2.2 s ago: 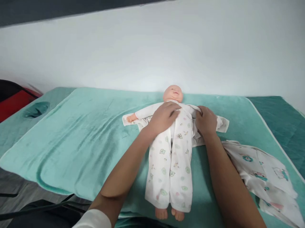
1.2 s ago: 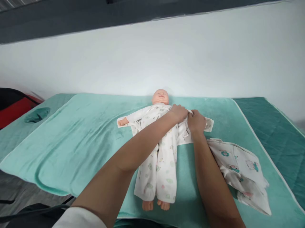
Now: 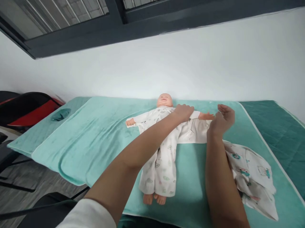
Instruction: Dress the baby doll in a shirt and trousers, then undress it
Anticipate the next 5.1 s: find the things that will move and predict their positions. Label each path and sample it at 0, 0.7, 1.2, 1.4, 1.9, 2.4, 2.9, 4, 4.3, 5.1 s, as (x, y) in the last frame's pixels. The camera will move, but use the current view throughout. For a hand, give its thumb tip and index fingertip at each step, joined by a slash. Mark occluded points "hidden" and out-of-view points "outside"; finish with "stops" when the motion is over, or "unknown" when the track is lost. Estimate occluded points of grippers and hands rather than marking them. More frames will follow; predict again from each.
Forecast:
pastel-print baby trousers: (161, 161) (158, 153) (157, 156) (157, 156) (158, 158) (159, 162) (159, 166) (159, 159) (158, 159) (155, 168)
left hand: (187, 117)/(190, 112) (155, 115)/(155, 111) (157, 121)/(154, 120) (157, 121)/(153, 123) (153, 121)/(151, 122) (149, 131)/(148, 133) (146, 140)/(145, 143) (148, 142)/(148, 144) (152, 146)/(148, 144) (151, 156)/(145, 159)
right hand: (215, 114)/(218, 106) (171, 117)/(172, 113) (165, 123)/(170, 114) (164, 124)/(168, 116) (175, 126)/(181, 132) (170, 142)/(174, 137) (170, 140)/(182, 141) (169, 137)/(172, 137) (169, 139)/(174, 142) (161, 172)/(168, 157)

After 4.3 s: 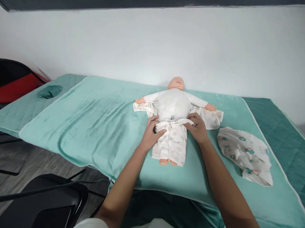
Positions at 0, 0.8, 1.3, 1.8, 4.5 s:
baby doll: (173, 105) (173, 105) (173, 105) (173, 105) (172, 113)
pastel-print baby trousers: (171, 141) (171, 141) (172, 143) (172, 161) (147, 144)
left hand: (165, 129)/(160, 127) (165, 138)/(158, 141) (163, 176)/(166, 143) (158, 173)/(159, 155) (151, 120)/(149, 114)
right hand: (183, 123)/(186, 126) (176, 152)/(180, 139) (172, 173)/(179, 147) (169, 195)/(172, 178) (176, 101)/(180, 93)

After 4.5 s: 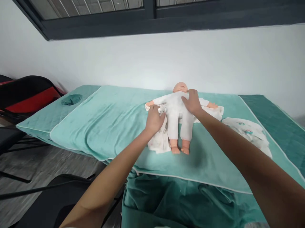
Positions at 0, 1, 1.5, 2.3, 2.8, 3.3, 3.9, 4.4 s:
baby doll: (179, 108) (159, 94) (130, 97) stops
pastel-print baby trousers: (160, 136) (164, 142) (164, 142) (163, 137) (164, 135) (192, 101) (203, 138) (164, 135)
pastel-print baby shirt: (203, 114) (203, 114) (203, 114) (182, 113) (177, 118) (196, 120) (190, 165) (162, 165)
left hand: (164, 113)/(162, 108) (150, 87)/(155, 89) (122, 92)/(126, 97) (153, 124)/(156, 117) (169, 112)/(172, 108) (180, 93)/(184, 86) (215, 169)/(212, 131) (162, 137)/(152, 115)
right hand: (183, 97)/(185, 92) (162, 80)/(168, 83) (134, 84)/(138, 84) (171, 101)/(175, 101) (181, 116)/(179, 114) (181, 123)/(181, 118) (216, 117)/(183, 112) (178, 138)/(166, 124)

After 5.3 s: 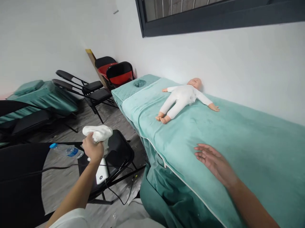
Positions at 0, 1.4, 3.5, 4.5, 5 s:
pastel-print baby trousers: hidden (113, 157) hidden (144, 152) (144, 152)
pastel-print baby shirt: hidden (106, 167) hidden (139, 151) (139, 151)
right hand: (202, 151)/(198, 146) (218, 176)/(210, 176) unknown

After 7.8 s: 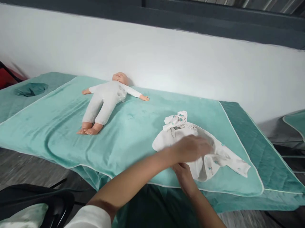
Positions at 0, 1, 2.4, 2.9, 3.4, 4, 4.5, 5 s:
white teal-print baby shirt: (198, 149) (194, 152) (192, 152) (188, 138) (181, 129) (166, 131) (165, 129) (167, 125)
white teal-print baby trousers: (176, 120) hidden (226, 134) (233, 140) stops
left hand: (203, 150)/(209, 151) (187, 128)/(192, 125) (175, 126)/(174, 124) (165, 114)/(173, 111) (138, 109)/(143, 105) (153, 123)/(156, 121) (153, 117)/(152, 111) (156, 112)/(154, 104)

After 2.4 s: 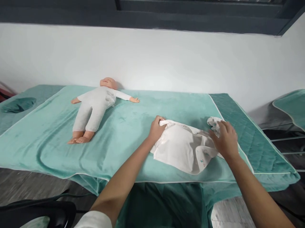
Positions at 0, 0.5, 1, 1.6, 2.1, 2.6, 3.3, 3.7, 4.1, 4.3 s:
white teal-print baby shirt: (183, 147) (175, 134) (166, 127) (157, 130) (157, 128) (159, 124) stops
white teal-print baby trousers: (216, 125) (223, 131) stops
left hand: (165, 124)/(163, 122) (149, 114)/(157, 110) (121, 113)/(125, 108) (143, 124)/(146, 121) (144, 118)/(142, 112) (146, 112)/(143, 105) (147, 108)/(144, 107) (150, 110)/(144, 110) (151, 116)/(144, 111) (151, 119)/(145, 114)
right hand: (208, 131)/(214, 122) (198, 117)/(191, 111) (209, 119)/(197, 112) (168, 123)/(163, 116) (163, 119)/(168, 113) (167, 116)/(171, 106) (163, 110)/(169, 103) (163, 111)/(167, 107) (160, 117)/(164, 111) (159, 122)/(162, 115)

